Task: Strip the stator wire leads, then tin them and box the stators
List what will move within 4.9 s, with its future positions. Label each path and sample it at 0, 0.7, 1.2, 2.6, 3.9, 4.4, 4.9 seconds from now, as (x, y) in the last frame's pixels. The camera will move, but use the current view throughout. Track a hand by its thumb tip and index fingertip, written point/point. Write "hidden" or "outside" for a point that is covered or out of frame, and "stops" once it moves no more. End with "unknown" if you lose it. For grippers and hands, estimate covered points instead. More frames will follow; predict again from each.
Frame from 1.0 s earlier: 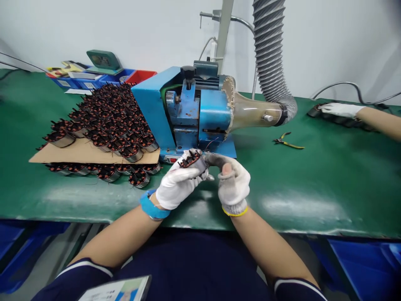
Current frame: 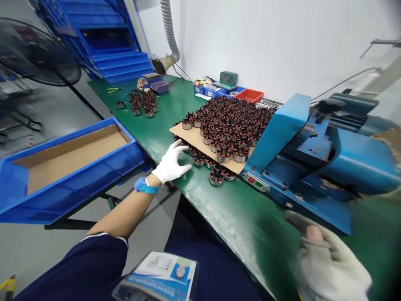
copper-wound stator: (199, 159) (204, 189) (263, 214) (324, 189) (303, 205) (301, 200) (307, 191)
left hand: (189, 164)/(185, 147) (206, 200)/(206, 195) (266, 228)/(275, 203) (330, 206)/(336, 185) (327, 225)/(317, 196) (312, 211)/(314, 186) (316, 200)/(315, 178)
right hand: (305, 226)/(300, 220) (257, 234)/(257, 216) (277, 230)/(274, 233) (330, 189)/(336, 185) (400, 228)/(377, 224) (335, 195)/(320, 189) (336, 186)/(325, 183)

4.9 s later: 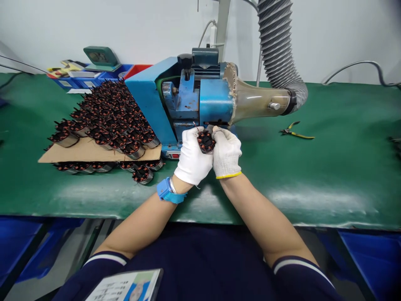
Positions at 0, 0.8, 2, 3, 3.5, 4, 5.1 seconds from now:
copper-wound stator: (206, 141) (217, 163) (208, 163) (205, 143) (216, 166) (214, 167) (206, 149)
left hand: (212, 144)/(201, 129) (227, 178)/(220, 146) (221, 165)/(206, 150) (212, 149)/(205, 133) (225, 174)/(214, 153) (229, 174)/(212, 156) (208, 157)/(202, 137)
right hand: (214, 127)/(210, 129) (225, 183)/(235, 155) (246, 145)/(238, 146) (215, 129)/(211, 129) (227, 165)/(230, 163) (256, 156)/(252, 154) (209, 132)/(207, 134)

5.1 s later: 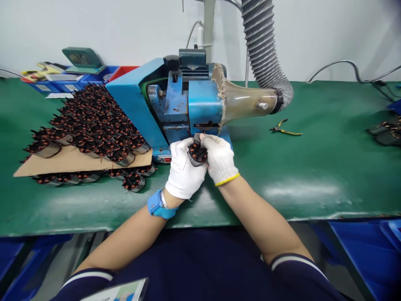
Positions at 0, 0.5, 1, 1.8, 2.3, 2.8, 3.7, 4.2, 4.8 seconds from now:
copper-wound stator: (197, 153) (200, 144) (203, 144) (198, 171) (127, 209) outside outside outside hidden
copper-wound stator: (133, 181) (133, 181) (133, 181) (133, 181) (133, 181) (133, 181) (133, 181) (169, 193) (196, 160)
left hand: (201, 160)/(193, 141) (204, 151)/(194, 132) (205, 149)/(198, 132) (204, 173)/(197, 156) (132, 208)/(155, 192) (13, 216)/outside (158, 206)/(130, 185) (181, 199)/(164, 182) (213, 165)/(191, 151)
right hand: (201, 135)/(199, 137) (204, 126)/(201, 130) (204, 125)/(201, 130) (204, 150)/(197, 151) (187, 181)/(184, 178) (193, 179)/(195, 176) (179, 199)/(176, 189) (201, 172)/(197, 168) (212, 151)/(216, 143)

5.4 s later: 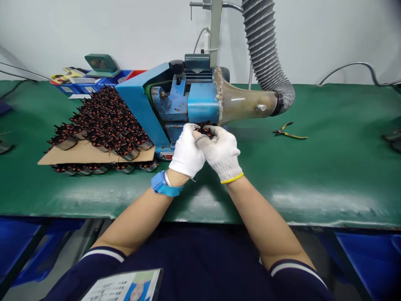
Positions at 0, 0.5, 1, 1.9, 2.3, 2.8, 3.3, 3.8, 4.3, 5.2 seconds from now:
copper-wound stator: (203, 134) (205, 133) (196, 156) (193, 152) (201, 161) (199, 161) (194, 148) (198, 147) (198, 163) (205, 163)
right hand: (194, 134)/(200, 130) (199, 131)/(202, 127) (188, 170)/(200, 142) (246, 133)/(239, 145) (225, 141)/(220, 149) (209, 140)/(205, 140) (205, 129)/(202, 131) (206, 127)/(204, 129) (214, 144)/(209, 145) (218, 174)/(216, 150)

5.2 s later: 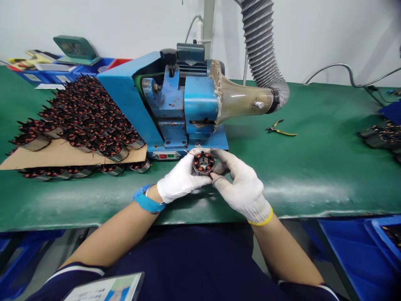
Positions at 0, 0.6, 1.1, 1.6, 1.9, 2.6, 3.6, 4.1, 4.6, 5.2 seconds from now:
copper-wound stator: (203, 163) (201, 162) (193, 153) (194, 142) (196, 146) (201, 170) (198, 167) (193, 147) (193, 141) (186, 157)
left hand: (216, 177)/(213, 153) (213, 171)/(201, 147) (201, 155)/(189, 144) (202, 143)/(190, 131) (203, 150)/(191, 138) (213, 175)/(201, 156) (214, 169)/(200, 152) (198, 150)/(190, 137) (196, 141)/(189, 130) (204, 164)/(189, 148)
right hand: (217, 175)/(216, 149) (230, 150)/(228, 157) (202, 136)/(199, 135) (204, 127)/(202, 126) unknown

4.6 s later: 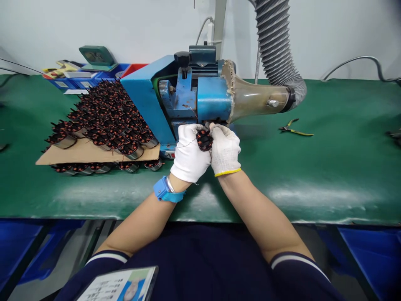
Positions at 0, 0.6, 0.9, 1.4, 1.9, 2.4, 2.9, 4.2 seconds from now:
copper-wound stator: (204, 140) (198, 156) (158, 195) hidden hidden hidden hidden hidden
copper-wound stator: (63, 136) (63, 136) (63, 136) (63, 136) (63, 163) (212, 172) (214, 146) (217, 150)
left hand: (207, 140)/(201, 129) (215, 163)/(200, 147) (169, 206)/(164, 183) (27, 171)/outside (85, 162)/(75, 162) (198, 185)/(189, 147) (228, 158)/(214, 137) (213, 135)/(215, 137)
right hand: (211, 124)/(209, 126) (218, 149)/(212, 146) (227, 160)/(221, 162) unknown

